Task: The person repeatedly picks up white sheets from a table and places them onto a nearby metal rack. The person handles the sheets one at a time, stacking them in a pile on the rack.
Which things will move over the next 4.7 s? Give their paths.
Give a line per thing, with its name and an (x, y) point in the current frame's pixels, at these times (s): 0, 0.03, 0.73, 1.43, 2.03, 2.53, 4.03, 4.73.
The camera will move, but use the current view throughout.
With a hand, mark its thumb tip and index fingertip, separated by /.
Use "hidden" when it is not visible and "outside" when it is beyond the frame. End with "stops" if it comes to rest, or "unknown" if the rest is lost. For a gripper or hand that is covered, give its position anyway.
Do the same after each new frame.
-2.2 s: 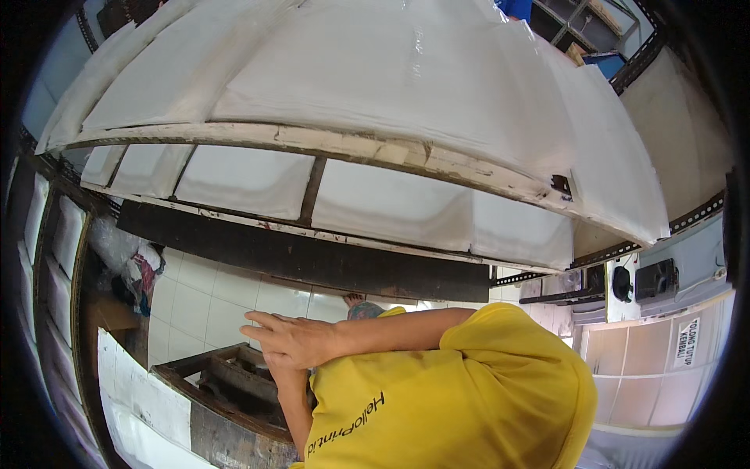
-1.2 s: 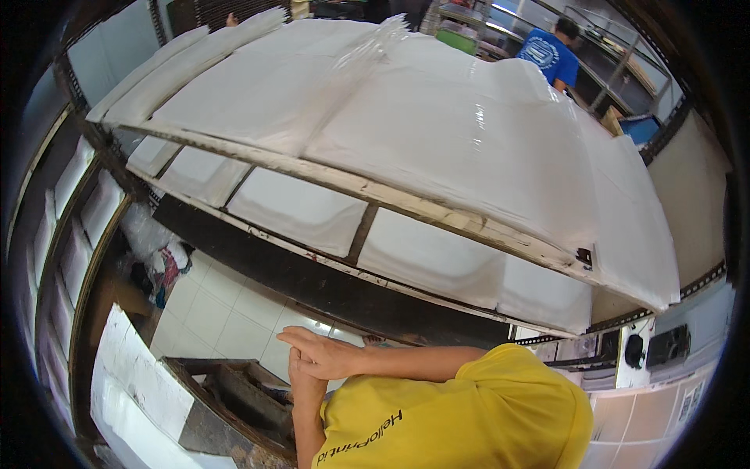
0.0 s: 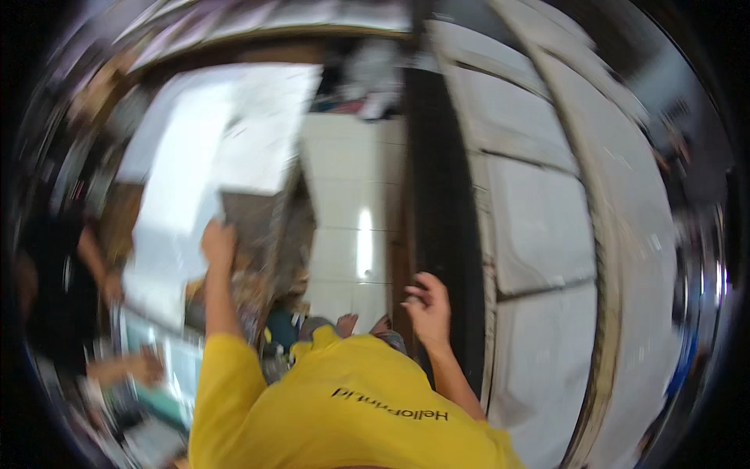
translucent white printed sheet: (178, 238) (181, 237) (482, 289) (504, 384) (471, 453) (474, 450) hidden hidden
translucent white printed sheet: hidden hidden hidden hidden hidden hidden (142, 271) (231, 213)
left hand: (229, 225)/(221, 226) (233, 225)/(225, 226) (412, 307)/(412, 299) (425, 343)/(426, 338) (422, 362)/(424, 358) (413, 360)/(414, 356) (436, 448)/(459, 422) (286, 221)/(281, 214)
right hand: (412, 300)/(419, 276) (410, 302)/(416, 277) (424, 298)/(423, 295) (543, 440)/(550, 436) outside outside (479, 272)/(476, 264) (384, 253)/(384, 239)

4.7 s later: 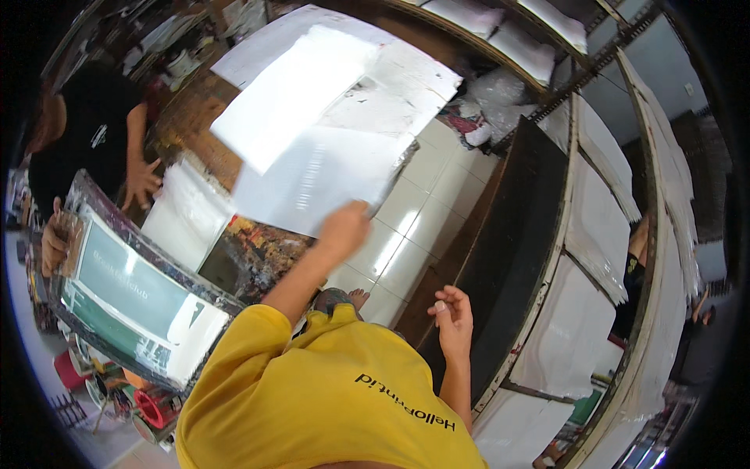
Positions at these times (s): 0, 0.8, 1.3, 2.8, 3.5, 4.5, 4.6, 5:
translucent white printed sheet: (314, 182) (450, 297) (459, 293) (504, 440) (524, 443) (524, 443) hidden hidden
translucent white printed sheet: (187, 213) (187, 213) (233, 162) (438, 313) (456, 313) (517, 307) (531, 323) (482, 416)
left hand: (364, 219)/(363, 210) (364, 218)/(356, 206) (289, 187)/(275, 177) (411, 302)/(410, 298) (417, 316)/(417, 312) (369, 246)/(370, 241) (368, 236)/(367, 236) (421, 270)/(420, 268)
right hand: (441, 303)/(446, 288) (473, 309)/(475, 300) (451, 305)/(466, 287) outside outside (516, 341)/(525, 333) (536, 378)/(544, 376) outside

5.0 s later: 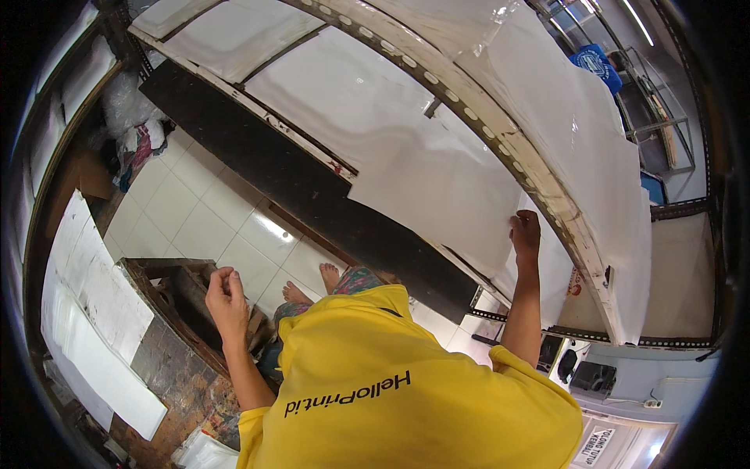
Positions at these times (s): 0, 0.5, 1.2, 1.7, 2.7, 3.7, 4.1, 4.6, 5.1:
translucent white printed sheet: (434, 193) (461, 192) (460, 186) (460, 186) hidden hidden hidden hidden hidden
translucent white printed sheet: hidden (174, 434) (184, 454) (188, 443) (210, 128) (352, 91) (345, 86) (345, 86) hidden
left hand: (232, 274)/(232, 273) (230, 292)/(229, 291) (165, 380)/(159, 389) (186, 394)/(179, 398) (181, 302)/(173, 301) (184, 338)/(171, 342) (184, 337)/(171, 340) (188, 326)/(173, 330) (174, 327)/(168, 331)
right hand: (512, 217)/(516, 213) (519, 232)/(523, 228) (357, 162)/(349, 154) (233, 292)/(228, 285) (258, 99)/(259, 88) (463, 71)/(463, 72) (463, 74)/(462, 73) (396, 35)/(395, 32) (195, 133)/(194, 132)

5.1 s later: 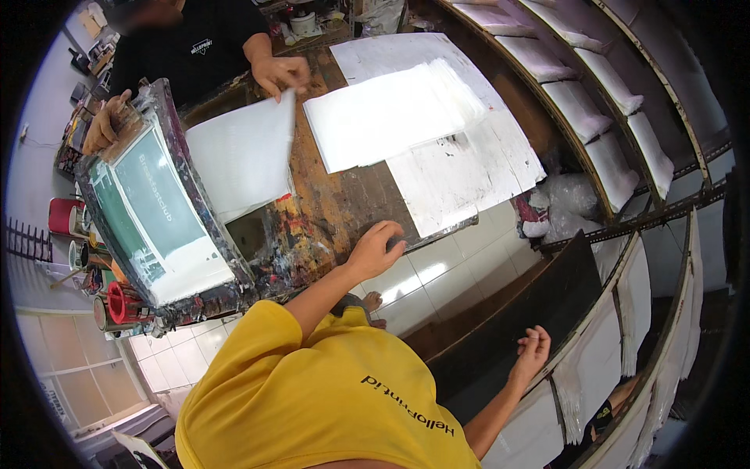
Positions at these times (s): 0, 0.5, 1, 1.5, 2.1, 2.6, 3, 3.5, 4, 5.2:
translucent white printed sheet: (240, 152) (273, 163) (430, 213) (537, 355) (500, 441) (505, 439) hidden hidden hidden hidden
translucent white printed sheet: hidden hidden hidden hidden hidden hidden (308, 148) (300, 153) (388, 186) (588, 373)
left hand: (402, 247)/(401, 235) (326, 195)/(317, 187) (437, 275)/(439, 267) (456, 278)/(463, 270) (437, 236)/(436, 232) (438, 238)/(439, 234) (440, 243)/(442, 240) (375, 184)/(362, 181) (430, 250)/(423, 248) (410, 217)/(401, 220)
right hand: (536, 332)/(536, 327) (492, 329)/(492, 326) (452, 290)/(456, 278) (550, 405)/(555, 403) outside outside (522, 347)/(527, 342) (483, 294)/(485, 288) (470, 287)/(474, 282) (586, 435)/(584, 436)

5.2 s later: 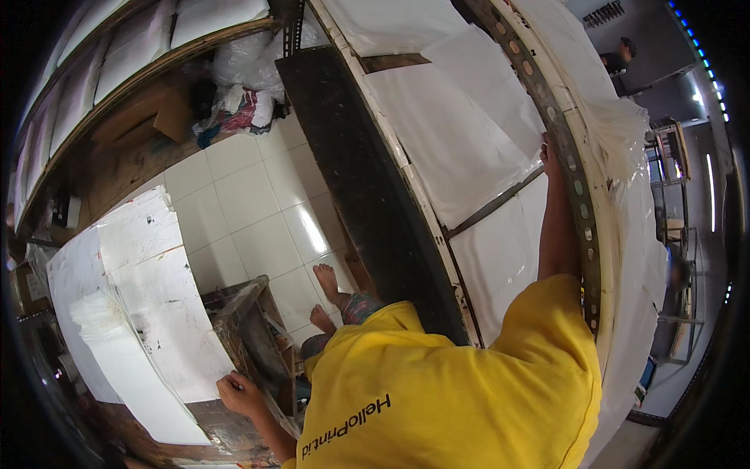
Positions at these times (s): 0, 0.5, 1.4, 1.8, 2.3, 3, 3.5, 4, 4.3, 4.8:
translucent white printed sheet: (466, 115) (454, 139) hidden hidden hidden hidden (465, 137) hidden hidden hidden
translucent white printed sheet: hidden hidden outside outside outside (207, 441) (260, 280) (399, 88) (439, 125) (451, 132)
left hand: (230, 373)/(234, 383) (229, 375)/(233, 384) (237, 364)/(239, 371) (233, 408)/(237, 406) (202, 446)/(196, 457) (224, 398)/(221, 401) (253, 329)/(243, 325) (213, 344)/(207, 343) (211, 341)/(208, 341) (208, 338)/(206, 339)
right hand: (545, 134)/(544, 135) (541, 156)/(539, 158) (413, 64)/(408, 59) (255, 240)/(253, 239) (281, 243)/(280, 241) (266, 316)/(251, 305) (308, 242)/(295, 237) (495, 84)/(500, 81) (501, 150)/(505, 149) (494, 173)/(499, 172)

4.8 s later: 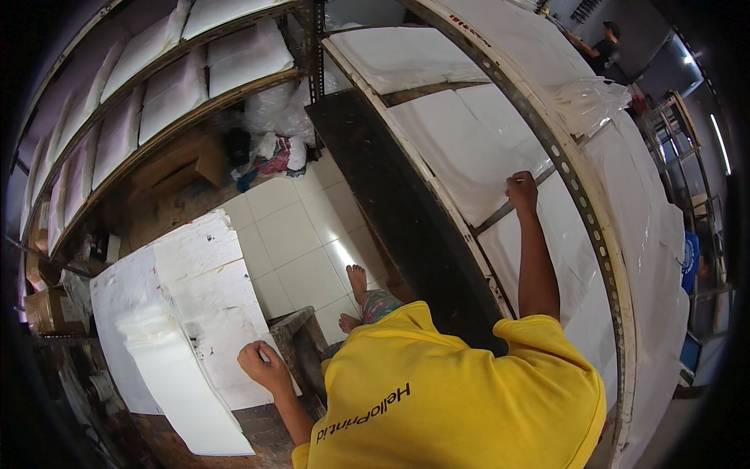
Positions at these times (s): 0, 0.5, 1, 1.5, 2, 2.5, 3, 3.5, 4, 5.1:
translucent white printed sheet: hidden (237, 450) (252, 436) (247, 406) (296, 263) (335, 89) (399, 61) (408, 75) (414, 80) hidden
left hand: (262, 345)/(260, 347) (272, 345)/(268, 346) (287, 401)/(281, 408) (286, 371)/(283, 373) (298, 324)/(292, 322) (253, 311)/(240, 305) (253, 319)/(239, 320) (252, 309)/(234, 311) (250, 310)/(237, 313) (281, 364)/(272, 370)
right hand: (509, 178)/(514, 177) (455, 133)/(456, 126) (293, 231)/(288, 228) (300, 332)/(280, 319) (332, 220)/(327, 216) (370, 56)/(368, 56) (465, 47)/(466, 46) (495, 72)/(498, 75) (505, 82)/(511, 85) (226, 149)/(223, 151)

